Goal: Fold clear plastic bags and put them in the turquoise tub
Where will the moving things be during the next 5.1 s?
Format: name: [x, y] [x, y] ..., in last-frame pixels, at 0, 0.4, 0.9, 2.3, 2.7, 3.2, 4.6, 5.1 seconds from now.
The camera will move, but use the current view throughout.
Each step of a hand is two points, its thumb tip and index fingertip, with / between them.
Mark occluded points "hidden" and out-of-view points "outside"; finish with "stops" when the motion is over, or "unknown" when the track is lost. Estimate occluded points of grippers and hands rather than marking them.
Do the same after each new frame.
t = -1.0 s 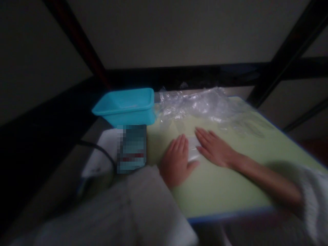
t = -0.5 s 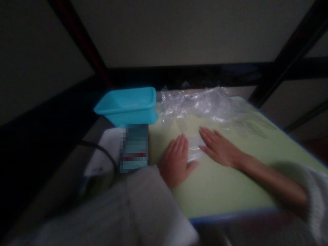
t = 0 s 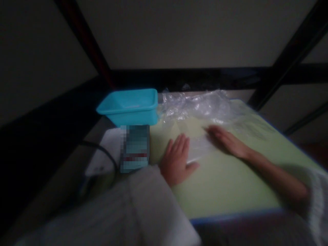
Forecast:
small folded clear plastic bag: [198, 147] [198, 147] [198, 146] [200, 146] [202, 145] [203, 143] [204, 157] [206, 160]
left hand: [196, 164]/[189, 141] [186, 160]/[187, 140] [180, 158]/[185, 138] [190, 160]/[192, 162] [191, 161]/[194, 159] [187, 151]/[188, 154] [186, 155]/[190, 152] [186, 165]/[189, 152]
right hand: [215, 136]/[207, 128] [216, 132]/[208, 130] [218, 132]/[211, 130] [219, 149]/[224, 153] [220, 145]/[215, 145] [219, 138]/[218, 140] [223, 163]/[229, 165] [224, 160]/[234, 165]

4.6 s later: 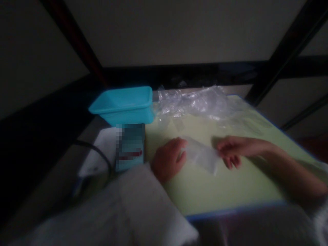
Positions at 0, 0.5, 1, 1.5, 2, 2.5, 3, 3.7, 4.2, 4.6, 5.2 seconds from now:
small folded clear plastic bag: [200, 154] [202, 157] [200, 155] [201, 153] [200, 153] [200, 153] [200, 154] [198, 151] [197, 142] stops
left hand: [181, 153]/[186, 149] [182, 163]/[185, 150] [181, 152]/[183, 142] [199, 199]/[208, 169] [197, 211]/[208, 178] [196, 212]/[208, 180] [198, 212]/[208, 180] [198, 214]/[209, 179] [199, 208]/[209, 175] [197, 190]/[203, 161] unknown
right hand: [219, 160]/[225, 162] [220, 157]/[230, 161] [220, 164]/[229, 164] [218, 165]/[223, 156] [215, 161]/[224, 154] [211, 151]/[214, 152] [211, 165]/[196, 143] unknown

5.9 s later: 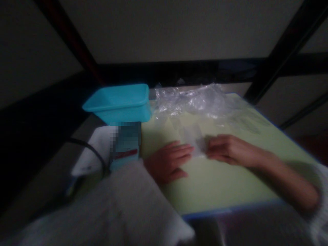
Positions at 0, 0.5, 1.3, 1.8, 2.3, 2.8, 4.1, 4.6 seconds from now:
left hand: [189, 179]/[193, 158] [187, 173]/[191, 160] [187, 169]/[193, 158] [186, 170]/[188, 166] [187, 170]/[186, 167] [186, 171]/[186, 168] [186, 168]/[187, 166] [187, 168]/[187, 167]
right hand: [210, 159]/[210, 162] [215, 162]/[220, 168] [209, 170]/[196, 161] [208, 176]/[192, 159] [206, 179]/[190, 159] [206, 179]/[189, 160] [206, 179]/[190, 160] [217, 167]/[213, 163]

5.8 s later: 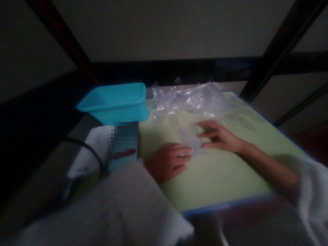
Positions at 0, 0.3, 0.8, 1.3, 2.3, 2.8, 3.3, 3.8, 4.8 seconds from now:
left hand: [188, 168]/[193, 160] [188, 168]/[193, 160] [188, 168]/[193, 161] [188, 168]/[193, 160] [188, 168]/[193, 161] [188, 166]/[195, 158] [186, 163]/[189, 165] [186, 159]/[187, 163] [186, 159]/[186, 164]
right hand: [203, 149]/[197, 137] [202, 146]/[195, 131] [201, 146]/[194, 125] [203, 139]/[198, 133] [201, 141]/[196, 125] [209, 149]/[207, 149] [210, 159]/[211, 161] [211, 155]/[212, 158] [208, 157]/[214, 160]

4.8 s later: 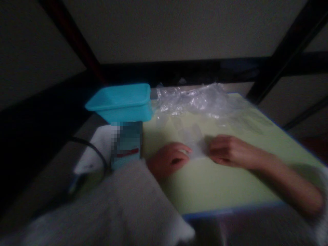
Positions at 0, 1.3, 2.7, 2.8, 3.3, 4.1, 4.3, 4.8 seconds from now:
left hand: [189, 160]/[189, 166] [188, 161]/[188, 167] [187, 161]/[192, 158] [186, 163]/[193, 150] [190, 161]/[195, 153] [187, 157]/[193, 150] [188, 153]/[185, 159] [189, 148]/[188, 152]
right hand: [211, 159]/[217, 163] [213, 159]/[210, 160] [208, 157]/[201, 156] [208, 156]/[200, 154] [206, 157]/[201, 156] [207, 150]/[208, 152] [206, 145]/[208, 148] [199, 139]/[204, 141]

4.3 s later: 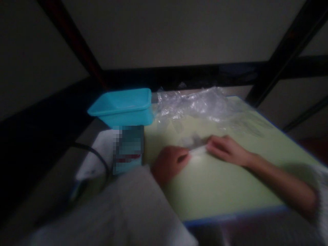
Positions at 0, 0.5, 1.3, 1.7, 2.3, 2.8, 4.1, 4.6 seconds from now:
left hand: [189, 157]/[186, 163] [190, 152]/[189, 156] [187, 151]/[182, 142] [187, 152]/[183, 143] [203, 166]/[201, 145] [202, 178]/[199, 149] [194, 183]/[198, 156] [197, 185]/[197, 152]
right hand: [207, 149]/[210, 152] [200, 143]/[205, 145] [202, 157]/[194, 142] [201, 170]/[192, 143] [200, 172]/[191, 143] [200, 172]/[192, 144] [201, 171]/[193, 141] [203, 162]/[196, 135]

